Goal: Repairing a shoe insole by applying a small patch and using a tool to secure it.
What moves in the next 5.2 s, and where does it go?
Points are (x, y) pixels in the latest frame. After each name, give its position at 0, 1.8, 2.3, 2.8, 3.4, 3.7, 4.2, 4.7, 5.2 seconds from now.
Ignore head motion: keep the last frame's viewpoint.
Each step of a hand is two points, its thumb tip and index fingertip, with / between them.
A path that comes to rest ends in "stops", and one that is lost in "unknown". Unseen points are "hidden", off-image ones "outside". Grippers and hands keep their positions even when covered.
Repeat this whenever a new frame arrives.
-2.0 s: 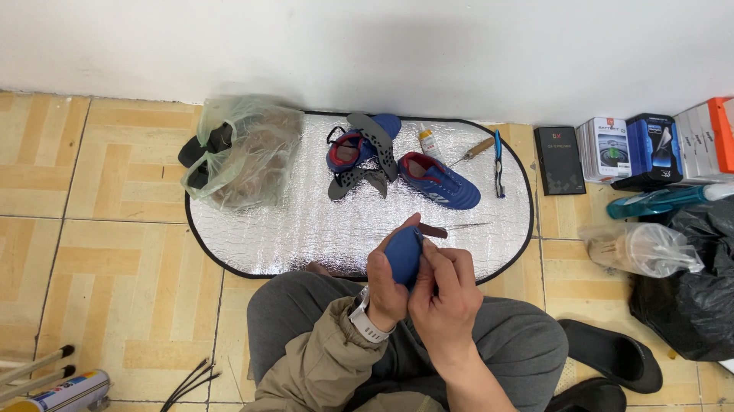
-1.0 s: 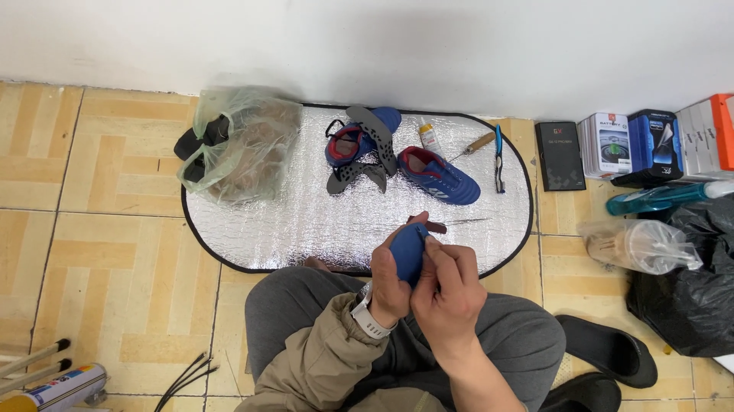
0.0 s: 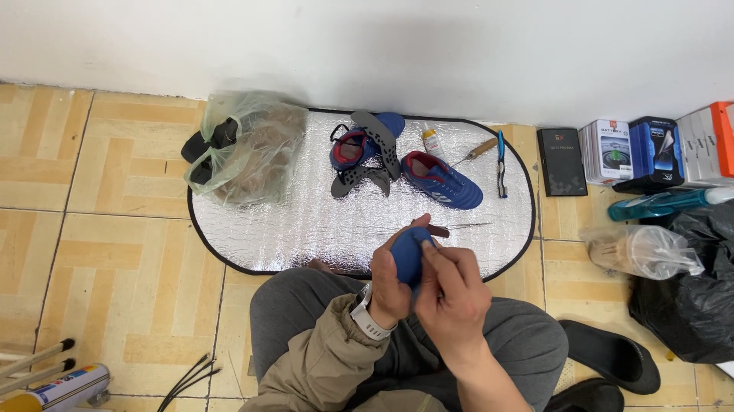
blue shoe insole: (408, 253) (658, 257) (683, 291) (709, 327) (490, 265) (482, 267) (472, 266) (465, 269) (465, 287)
metal tool with long pale wooden handle: (417, 239) hidden hidden hidden (482, 273) (478, 272) (470, 273) (461, 272) (538, 255)
left hand: (390, 255)/(430, 219) (624, 253)/(662, 241) (709, 304)/(698, 307) (690, 298)/(723, 300) (464, 267)/(514, 238) (463, 269)/(506, 240) (452, 268)/(497, 237) (448, 271)/(494, 239) (443, 261)/(487, 238)
right hand: (428, 260)/(426, 245) (641, 288)/(633, 284) unknown

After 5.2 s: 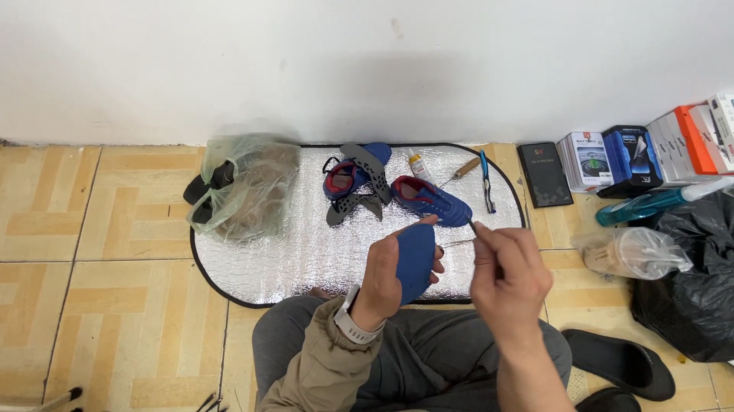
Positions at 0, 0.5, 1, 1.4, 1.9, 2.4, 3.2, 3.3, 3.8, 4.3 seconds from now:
blue shoe insole: (415, 261) (415, 287) (415, 291) (417, 294) (415, 295) (412, 292) (423, 241) (428, 251) (459, 246) (467, 248)
metal tool with long pale wooden handle: (473, 225) (455, 232) (453, 242) (455, 247) (455, 247) (450, 240) (443, 262) (445, 259) stops
left hand: (391, 238)/(433, 218) (391, 235)/(442, 275) (393, 232)/(449, 280) (391, 241)/(450, 265) (389, 237)/(449, 282) (391, 242)/(442, 242) (426, 243)/(429, 236) (428, 245)/(429, 235) (434, 262)/(441, 238) (436, 263)/(445, 241)
right hand: (481, 236)/(475, 229) (485, 217)/(459, 233) (466, 230)/(464, 245) (472, 232)/(468, 245) (475, 232)/(469, 245) (471, 237)/(458, 232) (447, 276)/(443, 266) (449, 268)/(445, 259) (456, 258)/(451, 254) (454, 257)/(447, 255)

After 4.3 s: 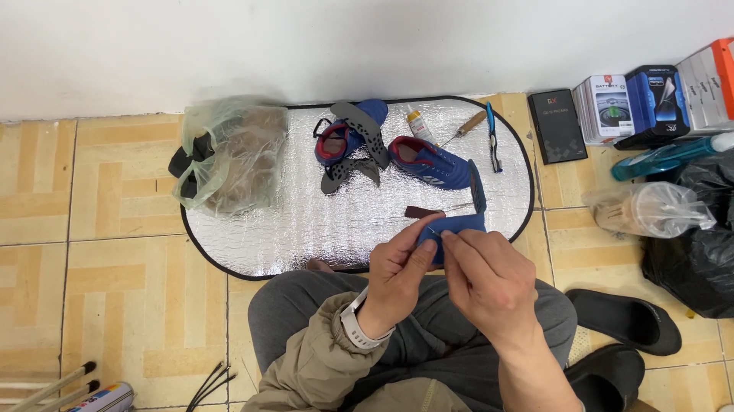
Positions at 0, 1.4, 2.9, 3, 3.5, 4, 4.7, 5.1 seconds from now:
right hand: (449, 234)/(440, 233) (442, 251)/(440, 243) (449, 247)/(448, 238) (442, 253)/(439, 242) (445, 250)/(439, 239) stops

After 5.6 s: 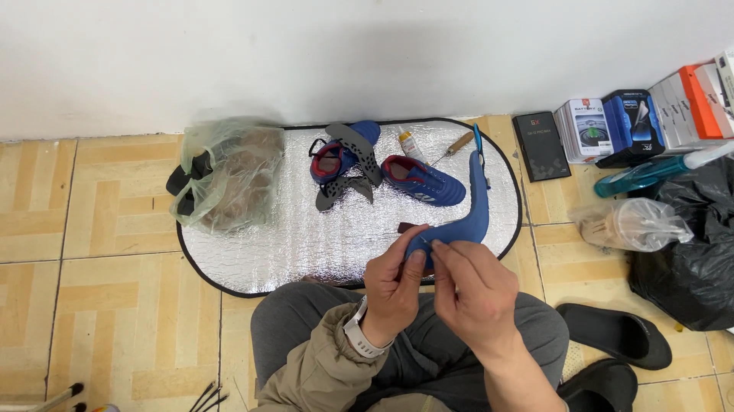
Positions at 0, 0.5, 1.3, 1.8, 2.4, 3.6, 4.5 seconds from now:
blue shoe insole: (470, 225) (464, 218) (462, 215) (457, 220) (465, 224) (464, 239) (464, 243)
metal tool with long pale wooden handle: (428, 243) (454, 228) (451, 227) (439, 240) (429, 249) (442, 254) (432, 253)
left hand: (423, 254)/(429, 229) (422, 255)/(422, 229) (421, 256)/(419, 234) (418, 257)/(417, 234) (419, 258)/(421, 234) (431, 272)/(430, 225) (427, 278)/(428, 231)
right hand: (439, 256)/(437, 245) (457, 244)/(456, 233) (452, 247)/(452, 237) (447, 252)/(446, 240) (439, 262)/(437, 248) (464, 258)/(449, 263) (453, 250)/(441, 258)

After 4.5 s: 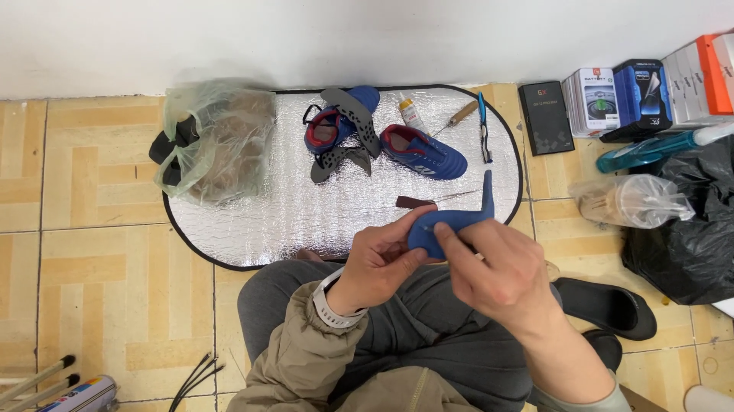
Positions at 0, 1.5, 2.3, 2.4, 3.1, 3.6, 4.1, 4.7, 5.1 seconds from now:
blue shoe insole: (464, 219) (462, 213) stops
metal tool with long pale wooden handle: (431, 229) (433, 220) (421, 218) (419, 221) (414, 224) (424, 217) (417, 221) stops
left hand: (425, 255)/(427, 206) (420, 248)/(423, 205) (416, 245)/(423, 204) stops
right hand: (454, 226)/(441, 234) (450, 222)/(435, 227) (430, 236)/(426, 224) (431, 236)/(427, 223) (427, 238)/(423, 227) (429, 233)/(426, 223) (425, 234)/(421, 228) stops

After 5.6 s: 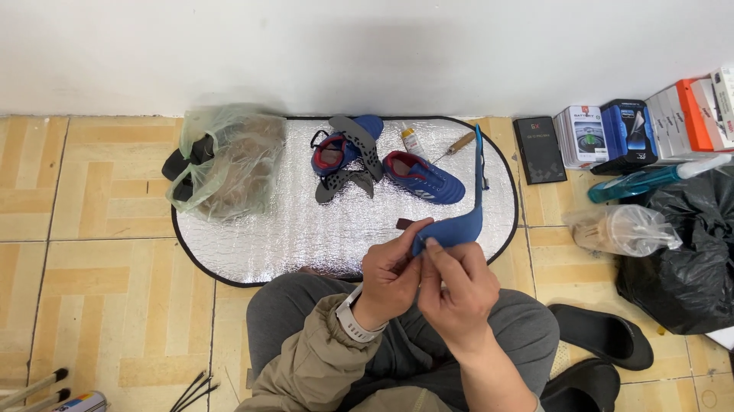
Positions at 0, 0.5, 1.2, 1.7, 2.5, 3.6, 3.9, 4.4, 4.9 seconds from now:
blue shoe insole: (463, 228) (441, 250) (409, 275) (391, 269) (396, 274) (404, 270) (403, 281) (408, 265) (401, 280)
metal tool with long pale wooden handle: (423, 240) (493, 226) (439, 251) (426, 252) (420, 239) (448, 255) (471, 237) (455, 262) (493, 248)
left hand: (423, 260)/(433, 225) (418, 244)/(424, 212) (398, 236)/(438, 240) (341, 224)/(418, 226) (362, 232)/(411, 237) (375, 239)/(421, 243) (368, 233)/(420, 245) (383, 238)/(423, 248) (371, 230)/(411, 244)
right hand: (436, 248)/(435, 239) (495, 234)/(491, 232) (439, 266)/(443, 256) (438, 265)/(435, 254) (433, 254)/(429, 243) (414, 240)/(415, 236) (452, 219)/(434, 239) (426, 243)/(420, 245) (471, 226)/(456, 253)

